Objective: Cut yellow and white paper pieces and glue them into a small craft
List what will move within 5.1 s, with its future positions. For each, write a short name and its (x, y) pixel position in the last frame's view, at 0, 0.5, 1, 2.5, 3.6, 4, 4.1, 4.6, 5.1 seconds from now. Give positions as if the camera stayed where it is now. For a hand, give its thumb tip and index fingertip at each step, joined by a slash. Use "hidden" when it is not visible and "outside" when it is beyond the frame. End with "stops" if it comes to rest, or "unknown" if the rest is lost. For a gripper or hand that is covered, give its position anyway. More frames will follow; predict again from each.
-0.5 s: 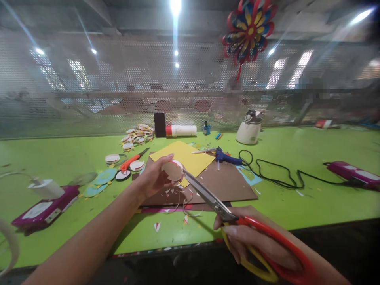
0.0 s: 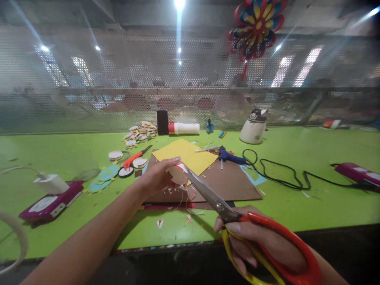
large scissors with red and yellow handles: (230, 215) (233, 217) (235, 217) (221, 180) (219, 176) stops
round white paper cup base with red trim: (178, 173) (179, 175) (178, 179) (186, 166) (182, 168) (184, 168) (185, 168) (189, 164) (182, 153)
left hand: (182, 159)/(184, 170) (183, 160)/(185, 172) (186, 164)/(185, 178) (190, 171)/(194, 161) (184, 157)/(192, 162) (182, 159)/(195, 162) (183, 163)/(197, 162) (191, 170)/(198, 156) (187, 161)/(187, 145)
right hand: (228, 225)/(216, 233) (227, 225)/(218, 236) (230, 224)/(242, 252) (205, 169)/(202, 176) (214, 167)/(213, 172) (279, 196)/(264, 192) (262, 186)/(249, 183) (231, 188)/(214, 172) (230, 183)/(220, 176)

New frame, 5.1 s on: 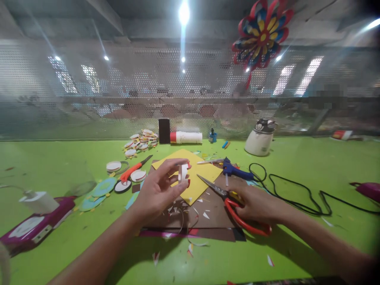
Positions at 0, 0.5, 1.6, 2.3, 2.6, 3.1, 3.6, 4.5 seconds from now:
large scissors with red and yellow handles: (227, 196) (233, 209) (239, 230) (241, 239) (239, 242) (235, 244) (233, 247) (243, 256)
round white paper cup base with red trim: (183, 173) (174, 164) (181, 171) (181, 172) (180, 171) (178, 169) (178, 168) (181, 172)
left hand: (189, 184)/(189, 163) (183, 173)/(174, 156) (185, 184)/(182, 159) (187, 186)/(182, 161) (187, 185)/(181, 159) (185, 184)/(179, 158) (184, 184)/(178, 157) (184, 186)/(180, 160)
right hand: (238, 205)/(225, 195) (238, 224)/(224, 197) (245, 243)/(226, 208) (253, 250)/(230, 215) (251, 250)/(230, 214) (252, 250)/(231, 215) (251, 254)/(231, 217) (259, 267)/(235, 226)

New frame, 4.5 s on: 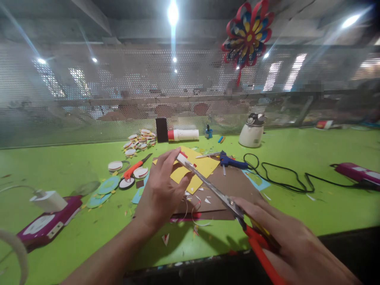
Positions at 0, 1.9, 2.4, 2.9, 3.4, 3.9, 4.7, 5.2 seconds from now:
large scissors with red and yellow handles: (239, 214) (251, 216) (252, 220) (258, 213) (258, 186) (243, 187) stops
round white paper cup base with red trim: (183, 161) (193, 170) (194, 172) (196, 174) (188, 177) (185, 179) stops
left hand: (187, 174)/(183, 149) (192, 176)/(194, 155) unknown
right hand: (255, 232)/(233, 202) (258, 235)/(242, 209) (257, 242)/(245, 211) (267, 231)/(253, 204) (264, 198)/(248, 176) (247, 197)/(231, 177) (247, 196)/(230, 180) (256, 191)/(233, 179)

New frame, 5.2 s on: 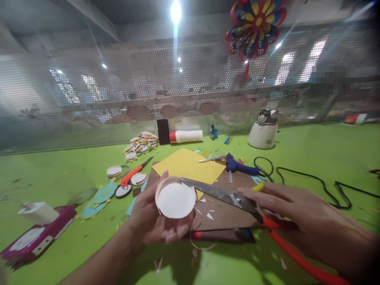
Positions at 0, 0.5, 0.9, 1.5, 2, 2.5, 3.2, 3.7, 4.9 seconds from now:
large scissors with red and yellow handles: (254, 209) (261, 210) (260, 212) (256, 190) (236, 184) (226, 190) (238, 179) (234, 174) (246, 210)
round white paper cup base with red trim: (176, 198) (174, 201) (174, 203) (177, 194) (200, 196) (198, 203) (201, 202) (196, 191) (182, 175)
left hand: (167, 175)/(194, 202) (168, 177)/(195, 207) (170, 179)/(195, 211) (164, 176)/(191, 186) (205, 214)/(210, 185) (205, 213)/(207, 189) (203, 211)/(205, 189) (200, 202)/(198, 181) (183, 185)/(186, 166)
right hand: (271, 211)/(240, 194) (279, 208)/(245, 192) (276, 217)/(248, 201) (252, 208)/(238, 182) (227, 203)/(221, 186) (215, 208)/(212, 182) (231, 196)/(228, 170) (228, 183)/(225, 168) (243, 226)/(228, 207)

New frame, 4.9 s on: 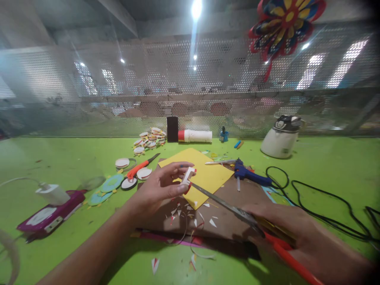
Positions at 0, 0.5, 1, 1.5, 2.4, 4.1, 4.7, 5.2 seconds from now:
large scissors with red and yellow handles: (255, 224) (259, 228) (262, 231) (264, 234) (268, 237) (277, 229) (275, 230) (257, 196)
round white paper cup base with red trim: (188, 177) (187, 178) (189, 179) (188, 179) (191, 183) (191, 183) (183, 177) (177, 177)
left hand: (189, 188)/(193, 167) (190, 187)/(193, 168) (190, 190)/(193, 170) (191, 191)/(194, 171) (193, 195)/(196, 174) (192, 195)/(198, 174) (178, 188)/(187, 166) (169, 165)/(189, 163)

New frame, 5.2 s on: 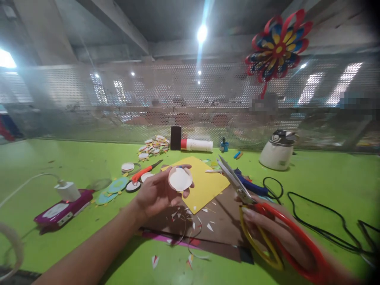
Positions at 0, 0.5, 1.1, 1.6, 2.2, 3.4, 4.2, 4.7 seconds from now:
large scissors with red and yellow handles: (249, 199) (249, 199) (247, 197) (245, 198) (248, 198) (228, 200) (233, 203) (234, 202)
round white paper cup base with red trim: (180, 179) (180, 179) (184, 182) (180, 180) (181, 178) hidden (183, 195) (163, 171)
right hand: (248, 225)/(237, 212) (249, 212)/(249, 214) (242, 204)/(249, 220) (240, 204)/(248, 214) (240, 200)/(248, 214) (234, 208)/(225, 196) (238, 209)/(235, 200) (238, 203)/(235, 198)

